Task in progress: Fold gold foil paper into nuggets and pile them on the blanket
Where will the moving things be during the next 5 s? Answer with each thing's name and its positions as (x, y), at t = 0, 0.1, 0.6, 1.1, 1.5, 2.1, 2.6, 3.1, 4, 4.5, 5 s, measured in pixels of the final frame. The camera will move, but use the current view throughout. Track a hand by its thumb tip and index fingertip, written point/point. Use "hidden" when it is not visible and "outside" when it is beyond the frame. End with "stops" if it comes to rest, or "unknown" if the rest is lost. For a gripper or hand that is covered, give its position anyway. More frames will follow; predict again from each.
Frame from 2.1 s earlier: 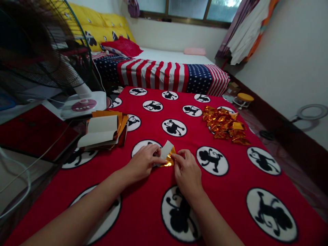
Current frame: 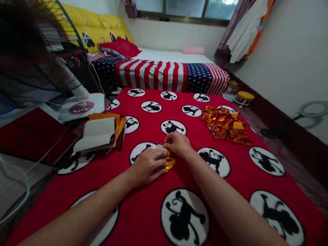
gold foil paper: (168, 159) (168, 159) (168, 159) (168, 158) (167, 158) (167, 158) (169, 162) (171, 165) (173, 166) stops
left hand: (167, 171)/(167, 167) (167, 171)/(167, 167) (167, 171)/(167, 167) (167, 171)/(166, 166) (159, 166)/(167, 166) (158, 165)/(168, 166) (156, 168)/(169, 170) (161, 173)/(171, 173) (170, 178)/(172, 176) (171, 178)/(175, 177) (172, 174)/(173, 174)
right hand: (165, 146)/(166, 145) (166, 147)/(168, 146) (168, 149)/(170, 148) (181, 156)/(180, 156) (171, 171)/(167, 171) (168, 174)/(166, 171) (172, 176)/(172, 173) (177, 176)/(174, 172) (179, 180)/(174, 174) stops

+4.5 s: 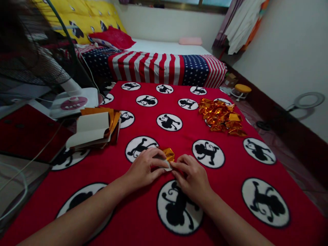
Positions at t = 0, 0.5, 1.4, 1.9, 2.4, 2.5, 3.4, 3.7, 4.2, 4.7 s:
left hand: (167, 169)/(170, 168) (167, 166)/(169, 166) (167, 162)/(165, 164) (166, 162)/(165, 164) (167, 162)/(172, 160) stops
right hand: (174, 170)/(170, 166) (174, 170)/(170, 166) (174, 168)/(170, 166) (174, 168)/(170, 166) (175, 169)/(171, 168) (175, 169)/(171, 168) (175, 168)/(176, 170) (172, 166)/(177, 167) (175, 167)/(173, 166) (179, 171)/(176, 172)

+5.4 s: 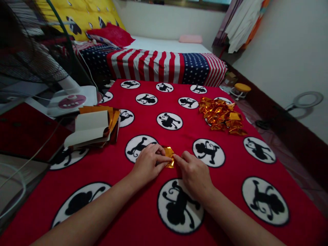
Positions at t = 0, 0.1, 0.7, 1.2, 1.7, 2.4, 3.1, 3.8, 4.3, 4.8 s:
left hand: (168, 162)/(173, 161) (168, 162)/(173, 161) (168, 161)/(172, 161) (167, 162)/(172, 161) (166, 162)/(164, 148) (159, 155)/(169, 157) (164, 162)/(168, 160) (168, 169)/(169, 163) (167, 164)/(169, 162) (165, 162)/(169, 162)
right hand: (181, 164)/(173, 157) (180, 165)/(173, 157) (178, 173)/(171, 169) (180, 175)/(177, 179) (175, 156)/(175, 159) (172, 141)/(169, 141) (181, 151)/(174, 150) (181, 167)/(174, 160) (175, 166)/(173, 163) (174, 160)/(174, 162)

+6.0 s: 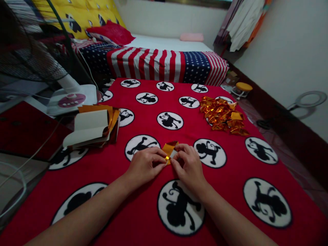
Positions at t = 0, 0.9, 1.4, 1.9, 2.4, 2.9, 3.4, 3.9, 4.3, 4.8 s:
right hand: (174, 159)/(175, 162) (174, 158)/(174, 162) (174, 158)/(174, 162) (174, 158)/(174, 161) (174, 158)/(174, 161) (174, 158)/(173, 161) (174, 158)/(174, 161) (173, 158)/(173, 161) (175, 156)/(175, 159) (178, 159)/(177, 155)

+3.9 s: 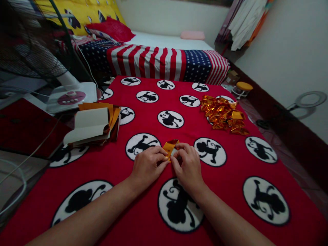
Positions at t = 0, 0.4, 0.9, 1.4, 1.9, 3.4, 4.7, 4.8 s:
left hand: (168, 159)/(169, 162) (168, 161)/(171, 161) (168, 161)/(171, 160) (170, 163)/(171, 162) (168, 161)/(169, 162) (165, 161)/(170, 157) (165, 153)/(168, 152) (165, 151)/(167, 153)
right hand: (174, 156)/(174, 159) (176, 155)/(176, 157) (179, 157)/(178, 153) (180, 153)/(181, 150) (182, 142)/(184, 136) (183, 156)/(175, 153) (181, 150)/(179, 152) (181, 149)/(180, 152)

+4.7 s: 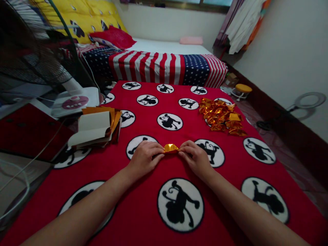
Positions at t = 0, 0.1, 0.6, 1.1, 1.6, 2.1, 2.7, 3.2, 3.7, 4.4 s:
gold foil paper: (171, 148) (171, 148) (169, 148) (169, 147) (169, 148) (169, 148) (169, 147) (168, 142) (169, 143) (167, 145)
left hand: (164, 154)/(167, 154) (164, 153)/(166, 154) (163, 149)/(163, 152) (163, 147)/(163, 151) (163, 148)/(163, 150) (163, 147)/(163, 149) (163, 147)/(163, 146) (162, 138)/(163, 140) (166, 140)/(165, 142) (166, 142)/(166, 146)
right hand: (179, 152)/(178, 154) (179, 150)/(179, 153) (177, 147)/(179, 151) (178, 146)/(179, 151) (178, 147)/(179, 151) (178, 147)/(179, 149) (178, 148)/(179, 149) (175, 143)/(176, 144) (174, 144)/(173, 145) (168, 145)/(168, 148)

